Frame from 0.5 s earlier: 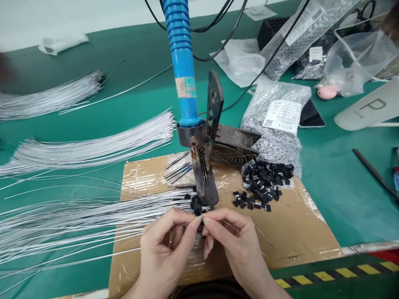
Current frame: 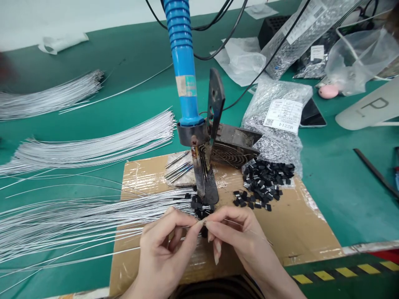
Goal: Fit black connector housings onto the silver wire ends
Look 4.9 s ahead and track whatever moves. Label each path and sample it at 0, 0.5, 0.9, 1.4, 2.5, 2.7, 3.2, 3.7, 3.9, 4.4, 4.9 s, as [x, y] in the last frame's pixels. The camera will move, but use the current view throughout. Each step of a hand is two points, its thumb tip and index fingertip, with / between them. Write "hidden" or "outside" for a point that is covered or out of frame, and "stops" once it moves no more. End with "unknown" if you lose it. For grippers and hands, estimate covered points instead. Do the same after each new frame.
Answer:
thin silver wire set: [112, 242] [112, 240] [111, 241] [113, 239] [116, 237] [117, 237] [119, 235] [120, 235] [120, 234] [119, 232] [119, 229]
thin solder wire: [241, 226] [241, 230] [240, 232] [257, 229] [264, 229] [254, 231] [249, 235] [248, 232] [242, 225] [239, 232] [235, 232]
black connector housing: hidden hidden hidden hidden [220, 210] [211, 213] [206, 213] [207, 212] [207, 213] [203, 207] [203, 204]
left hand: [196, 223]/[199, 234] [196, 221]/[198, 229] [195, 221]/[198, 228] [194, 217]/[195, 224] [194, 215]/[194, 228] [196, 217]/[197, 227] [203, 218]/[202, 227] [204, 215]/[203, 225] [202, 212]/[202, 223] [198, 208]/[199, 217] [200, 204]/[199, 213]
right hand: [207, 223]/[205, 230] [209, 219]/[205, 228] [209, 218]/[203, 226] [226, 207]/[218, 203] [221, 207]/[221, 207] [214, 211]/[211, 212] [208, 214]/[207, 218] [211, 210]/[206, 214] [232, 210]/[213, 196] [233, 211]/[234, 229] [224, 215]/[226, 226]

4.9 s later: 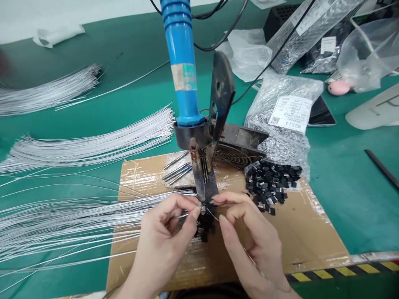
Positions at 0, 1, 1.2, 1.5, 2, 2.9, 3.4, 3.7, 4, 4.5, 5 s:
thin silver wire set: [112, 237] [111, 235] [111, 235] [109, 236] [109, 236] [108, 238] [107, 238] [106, 239] [104, 240] [106, 240] [103, 242]
thin solder wire: [237, 241] [239, 242] [239, 242] [239, 242] [239, 242] [237, 245] [237, 245] [237, 246] [234, 246] stops
left hand: [200, 208]/[198, 218] [195, 204]/[195, 213] [195, 204]/[195, 212] [195, 204]/[196, 212] [193, 204]/[195, 212] [195, 205]/[197, 214] [195, 206]/[196, 215] stops
right hand: [225, 220]/[228, 233] [217, 216]/[222, 232] [216, 216]/[222, 231] [216, 219]/[223, 232] [215, 219]/[222, 231] [215, 220]/[220, 232] [215, 218]/[218, 229] [215, 217]/[218, 229] [215, 218]/[215, 229] [216, 217]/[215, 228] [215, 217]/[212, 226]

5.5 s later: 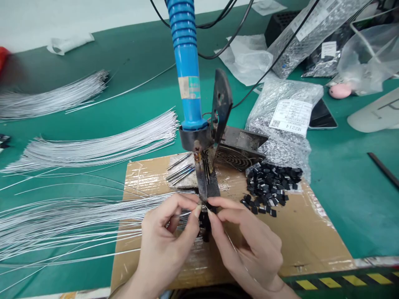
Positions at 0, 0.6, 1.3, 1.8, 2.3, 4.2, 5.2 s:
thin silver wire set: [112, 237] [112, 237] [111, 238] [111, 238] [111, 238] [108, 254] [108, 254]
thin solder wire: [233, 247] [234, 247] [235, 248] [236, 247] [236, 247] hidden [246, 264]
black connector housing: [204, 209] [204, 209] [203, 209] [203, 209] [203, 209] [205, 238] [205, 238]
thin silver wire set: hidden hidden hidden hidden hidden [40, 178] [99, 231]
left hand: [198, 209]/[201, 216] [198, 210]/[201, 217] [197, 209]/[201, 216] [199, 208]/[201, 215] [198, 208]/[201, 216] [110, 160]/[113, 163] [158, 242]/[156, 262]

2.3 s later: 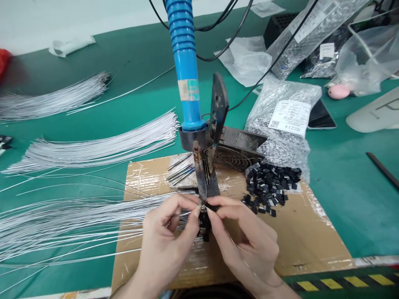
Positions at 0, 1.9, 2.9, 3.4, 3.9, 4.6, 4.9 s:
thin silver wire set: [112, 238] [109, 253] stops
thin solder wire: [235, 246] hidden [246, 263] [245, 265] [269, 236] [239, 244] [241, 241]
black connector housing: [203, 209] [206, 238] stops
thin silver wire set: hidden [43, 178] [100, 230] [113, 227] [110, 234] [115, 234] [116, 234]
left hand: [198, 208]/[201, 215] [111, 160]/[114, 164] [158, 242]/[157, 262] [195, 249]/[204, 245] [197, 225]/[195, 239] stops

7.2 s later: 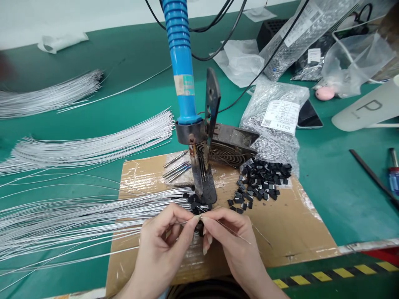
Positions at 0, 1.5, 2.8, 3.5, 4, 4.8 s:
thin solder wire: [236, 234] [272, 227] [245, 231] [238, 226] [236, 233] [235, 231]
thin silver wire set: [111, 233] [112, 234] [116, 236] [116, 235] [115, 229] [115, 224]
black connector housing: hidden [241, 203] [205, 215] [205, 215] [199, 207] [199, 201]
left hand: [195, 217]/[194, 231] [193, 213]/[194, 218] [202, 217]/[201, 229] [200, 213]/[200, 224] [197, 204]/[195, 214] [196, 198]/[195, 206]
right hand: [204, 221]/[201, 227] [244, 209]/[241, 203] [208, 213]/[205, 216] [231, 212]/[213, 196] [222, 213]/[225, 228] [215, 211]/[220, 224]

